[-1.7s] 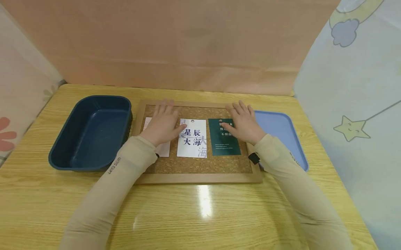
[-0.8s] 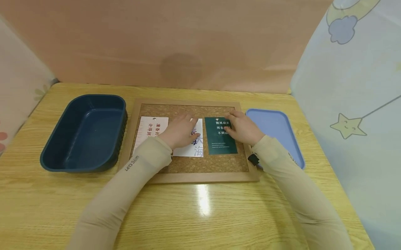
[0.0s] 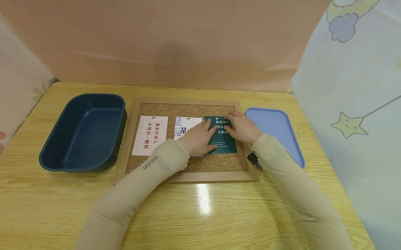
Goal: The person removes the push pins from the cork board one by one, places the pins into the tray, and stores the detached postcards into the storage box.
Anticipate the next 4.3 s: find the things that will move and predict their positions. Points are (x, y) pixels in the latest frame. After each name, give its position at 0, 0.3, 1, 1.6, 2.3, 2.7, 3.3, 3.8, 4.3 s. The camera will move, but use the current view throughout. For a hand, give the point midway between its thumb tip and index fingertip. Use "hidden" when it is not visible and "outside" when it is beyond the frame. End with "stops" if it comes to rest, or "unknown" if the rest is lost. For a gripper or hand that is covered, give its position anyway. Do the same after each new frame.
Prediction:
left hand: (220, 137) (223, 138) (231, 144) stops
right hand: (228, 123) (227, 123) (228, 122) (223, 119) (221, 119) stops

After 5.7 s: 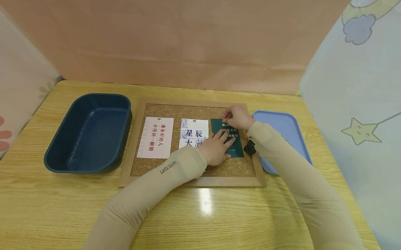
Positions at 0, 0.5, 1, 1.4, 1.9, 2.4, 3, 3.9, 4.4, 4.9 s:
silver push pin: (223, 120) (223, 120) (223, 120) (224, 118) (231, 118) (239, 118) (252, 121) (264, 130) (264, 133) (264, 134)
right hand: (227, 121) (227, 119) (227, 118) (228, 118) (236, 117) (244, 117) (256, 121) (270, 130) (269, 133) (269, 134)

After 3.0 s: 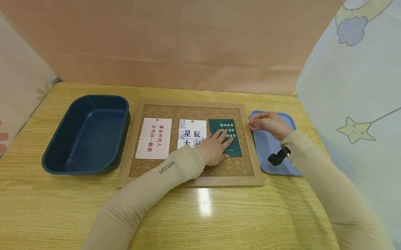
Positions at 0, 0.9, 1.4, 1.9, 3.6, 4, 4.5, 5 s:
silver push pin: (249, 122) (261, 130) (261, 133) (261, 133) (260, 135) (260, 135) hidden hidden
right hand: (253, 121) (267, 130) (266, 133) (266, 134) (252, 123) (246, 121) (238, 120) (237, 119)

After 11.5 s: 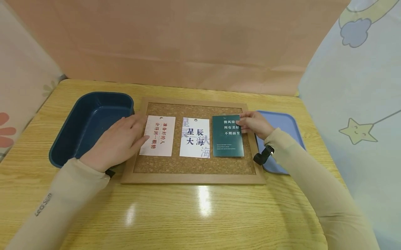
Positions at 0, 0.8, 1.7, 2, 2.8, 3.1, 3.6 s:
dark green postcard: (228, 135) (228, 135) (228, 135) (227, 136) (224, 133) (221, 130) (209, 129)
left hand: (147, 128) (120, 128) (73, 132) (63, 133) (59, 135) stops
right hand: (241, 119) (242, 118) (241, 118) (240, 119) (237, 116) (234, 112) (224, 110)

